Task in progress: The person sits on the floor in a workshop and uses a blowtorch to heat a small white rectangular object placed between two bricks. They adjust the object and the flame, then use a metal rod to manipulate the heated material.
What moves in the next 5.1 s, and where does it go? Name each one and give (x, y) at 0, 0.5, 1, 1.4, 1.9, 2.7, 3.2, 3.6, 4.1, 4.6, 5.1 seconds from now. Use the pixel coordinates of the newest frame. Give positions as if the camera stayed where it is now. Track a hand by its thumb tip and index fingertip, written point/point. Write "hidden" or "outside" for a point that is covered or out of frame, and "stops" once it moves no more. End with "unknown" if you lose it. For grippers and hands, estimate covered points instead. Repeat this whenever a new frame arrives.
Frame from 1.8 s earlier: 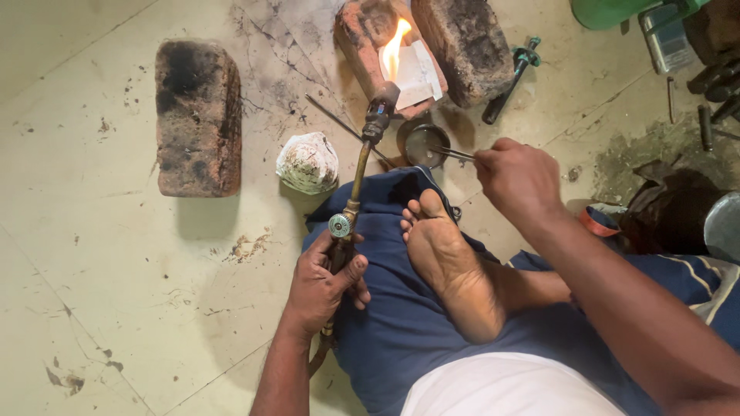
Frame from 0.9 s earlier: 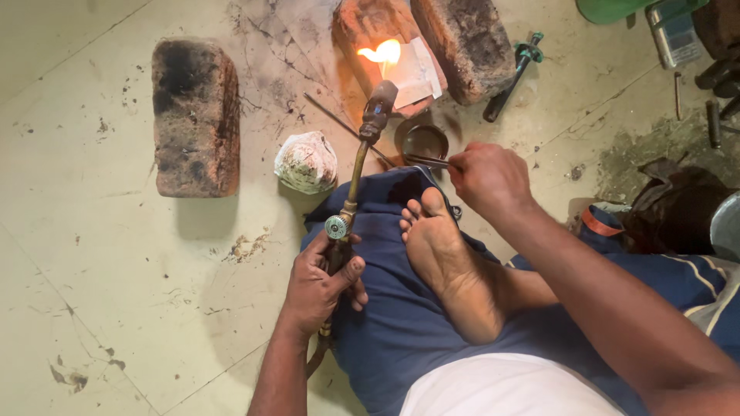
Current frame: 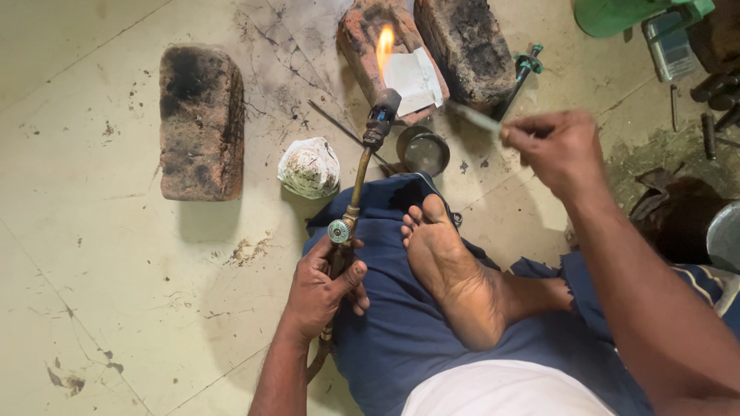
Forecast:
brass gas blowtorch: (341, 229) (339, 228) (339, 226) (335, 228) (372, 225) (397, 248) (396, 246) (394, 247) (390, 247) stops
steel tweezers: (486, 122) (456, 67) (451, 65) (512, 127) (605, 313) stops
left hand: (366, 264)/(361, 246) (363, 262)/(359, 244) (363, 261)/(359, 243) (359, 262)/(355, 245) (383, 275)/(373, 259) (418, 284)/(400, 260) (414, 281)/(394, 255) (412, 283)/(394, 260) (408, 283)/(390, 253) (404, 281)/(389, 251) (401, 281)/(387, 252)
right hand: (507, 139)/(507, 130) (475, 78)/(475, 66) (468, 76)/(471, 64) (519, 146)/(526, 132) (456, 252)/(460, 215) (399, 217)/(401, 209) (394, 217)/(399, 212) (391, 219)/(400, 217) (383, 229)/(397, 221) (383, 229)/(395, 222) (382, 233)/(393, 225)

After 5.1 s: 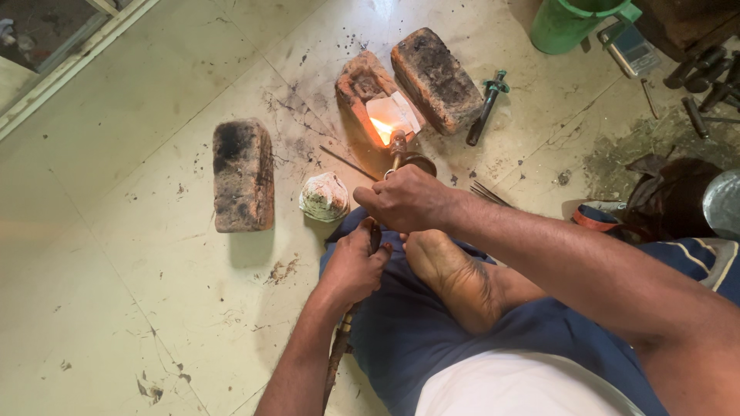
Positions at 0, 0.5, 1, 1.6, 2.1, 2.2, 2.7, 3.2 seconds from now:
left hand: (392, 244)/(382, 226) (390, 245)/(381, 227) (388, 249)/(380, 230) (385, 253)/(377, 229) (382, 254)/(376, 227) (379, 251)/(374, 223) (372, 254)/(369, 228) (369, 254)/(367, 230)
right hand: (373, 210)/(379, 200) (373, 214)/(376, 201) (374, 219)/(377, 210) (378, 218)/(375, 208) (436, 176)/(440, 154) (455, 184)/(456, 173) (442, 217)/(446, 209) (442, 226)/(437, 208)

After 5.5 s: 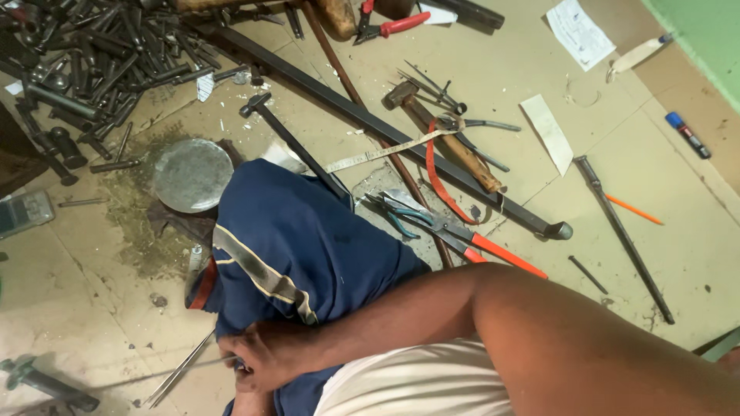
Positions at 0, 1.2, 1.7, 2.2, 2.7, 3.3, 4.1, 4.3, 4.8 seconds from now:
long thin metal rod: (121, 381) (115, 392) outside outside outside outside outside outside outside
left hand: (246, 372)/(223, 354) outside outside outside outside outside outside outside outside
right hand: (240, 378)/(235, 359) (252, 365)/(239, 352) outside outside outside outside outside outside outside

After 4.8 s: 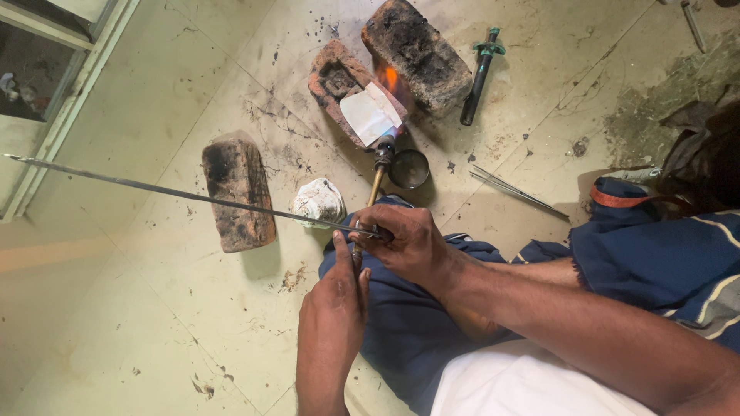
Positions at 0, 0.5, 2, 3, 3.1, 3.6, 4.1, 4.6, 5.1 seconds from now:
brass gas blowtorch: (364, 229) (362, 227) (358, 230) (353, 232) (354, 233) (355, 235) (358, 236) (358, 237) (334, 239)
long thin metal rod: (192, 196) (209, 116) (299, 96) (496, 126) stops
left hand: (364, 272)/(332, 230) (363, 272)/(331, 232) (357, 276)/(327, 237) (354, 280)/(328, 235) (354, 280)/(329, 236) (355, 279)/(328, 236) (357, 280)/(331, 238) (359, 283)/(331, 238) (340, 284)/(311, 247)
right hand: (354, 238)/(360, 223) (344, 230)/(351, 210) (439, 197)/(428, 181) (603, 191)/(584, 150) (603, 189)/(576, 151) (606, 183)/(574, 151) (601, 168)/(570, 151) (601, 172)/(570, 149) (602, 187)/(580, 153)

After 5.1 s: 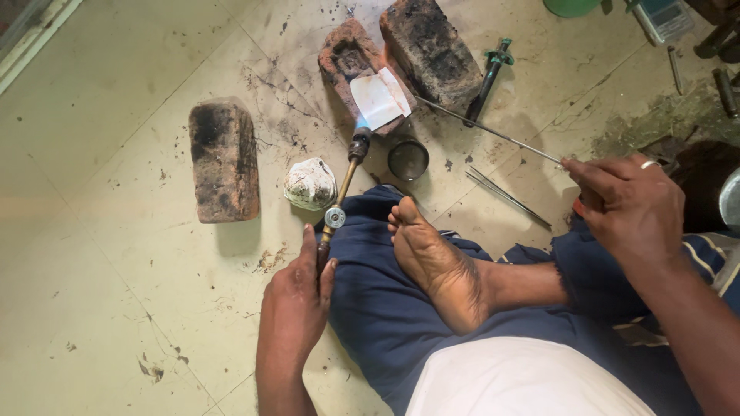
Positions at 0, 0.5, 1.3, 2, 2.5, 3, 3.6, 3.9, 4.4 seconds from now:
brass gas blowtorch: (334, 217) (346, 221) (349, 222) (345, 218) (350, 217) (351, 216) (350, 216) stops
right hand: (586, 203)/(573, 170) (580, 189)/(559, 164) (577, 186)/(559, 165) (600, 193)/(585, 162) (578, 185)/(561, 164) (577, 181)/(561, 166) (577, 182)/(562, 165) (577, 180)/(558, 161) (575, 180)/(558, 159)

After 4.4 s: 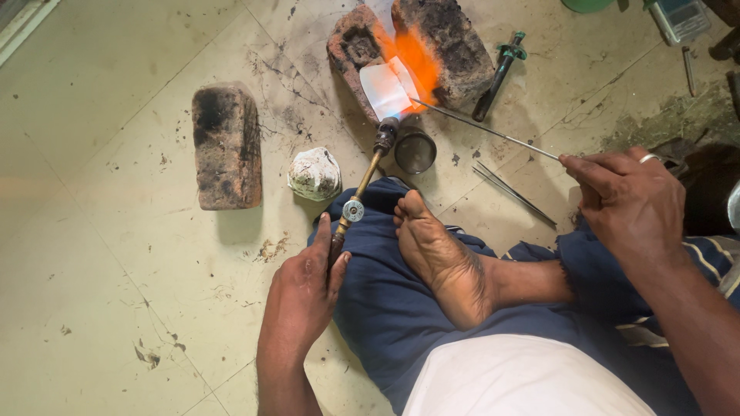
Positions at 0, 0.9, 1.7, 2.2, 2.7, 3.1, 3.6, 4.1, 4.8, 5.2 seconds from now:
brass gas blowtorch: (351, 210) (333, 185) (343, 181) stops
long thin metal rod: (495, 133) (499, 118) (473, 113) (475, 110) stops
left hand: (345, 256)/(324, 211) (335, 230)/(313, 191) (343, 227)/(321, 187) stops
right hand: (584, 185)/(568, 162) (578, 171)/(567, 156) (547, 155)/(536, 144) (549, 151)/(540, 141) (547, 149)/(537, 139) (549, 150)/(540, 138) stops

